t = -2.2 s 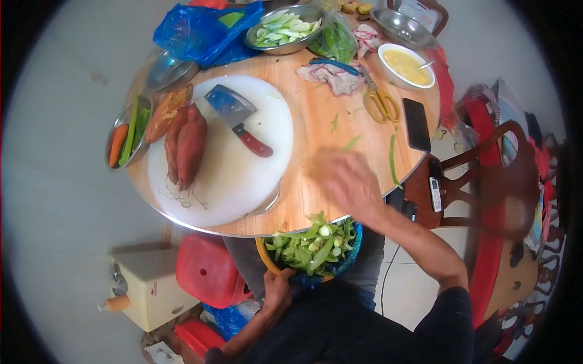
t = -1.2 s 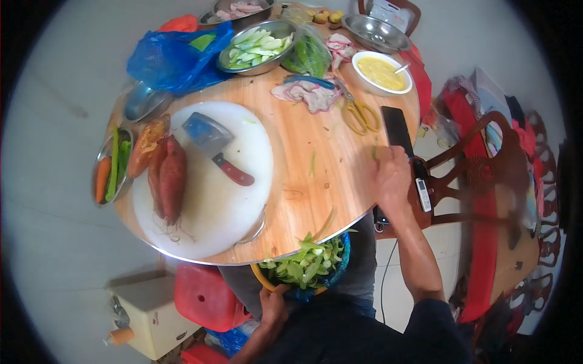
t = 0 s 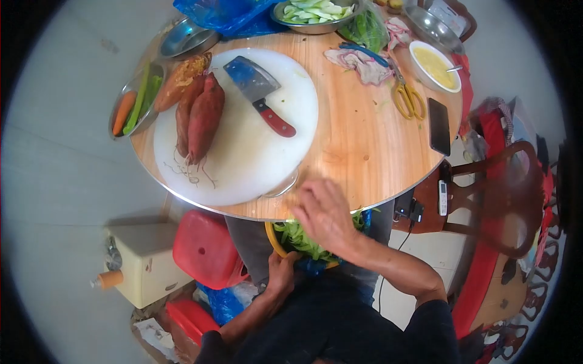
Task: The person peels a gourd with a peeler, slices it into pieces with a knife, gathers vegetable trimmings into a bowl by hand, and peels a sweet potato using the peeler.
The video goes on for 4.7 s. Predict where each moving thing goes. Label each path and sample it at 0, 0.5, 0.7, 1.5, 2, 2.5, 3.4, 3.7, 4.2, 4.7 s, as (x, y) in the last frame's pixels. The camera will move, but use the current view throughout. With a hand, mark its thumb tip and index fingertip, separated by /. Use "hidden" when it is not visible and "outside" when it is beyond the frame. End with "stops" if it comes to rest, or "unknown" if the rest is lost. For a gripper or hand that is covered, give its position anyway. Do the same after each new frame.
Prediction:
yellow bin with blue liner: (305, 244) (306, 244) (310, 241) (317, 239) (310, 239) (309, 240) (317, 233) (316, 229) hidden hidden
green gourd peels: (301, 238) (308, 237) (305, 235) (321, 233) (310, 233) (304, 234) (318, 227) hidden hidden hidden
left hand: (298, 254)/(298, 243) (298, 254)/(298, 244) (298, 251)/(298, 241) (298, 248)/(297, 239) (298, 247)/(298, 239) (297, 246)/(296, 237) (296, 232)/(294, 223) (297, 203)/(302, 200) (324, 181)/(324, 183) (318, 165)/(313, 165)
right hand: (299, 208)/(302, 196) (338, 244)/(335, 231) (348, 242)/(335, 233) (381, 129)/(379, 118) (338, 250)/(331, 235) (323, 232)/(330, 217) (346, 259)/(351, 255) (338, 223)/(343, 216) (358, 218)/(356, 213) (347, 200)/(347, 182)

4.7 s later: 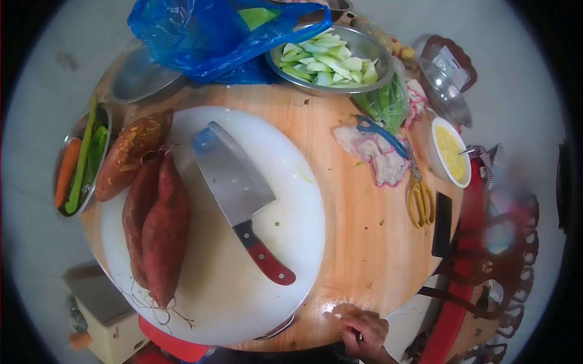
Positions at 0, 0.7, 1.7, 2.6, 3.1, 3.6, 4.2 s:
cleaver with red handle: (239, 196) (235, 190) (365, 204) stops
blue peeler: (383, 135) (383, 135) (383, 135) (311, 278) (272, 316) (273, 349) (305, 318)
large red sweet potato: (167, 229) (167, 229) (170, 209) (218, 253) (174, 286) (209, 283) (233, 278)
left hand: (295, 238)/(289, 236) (288, 299)/(287, 289) (193, 245)/(146, 192) (180, 266)/(216, 233) (169, 321)/(147, 266) (203, 322)/(172, 254) (184, 285)/(213, 252)
right hand: (343, 325)/(346, 315) (245, 255)/(256, 228) (396, 187)/(405, 175) (290, 316)/(310, 296) (245, 345)/(252, 332) (283, 351)/(278, 348) (272, 339)/(280, 336)

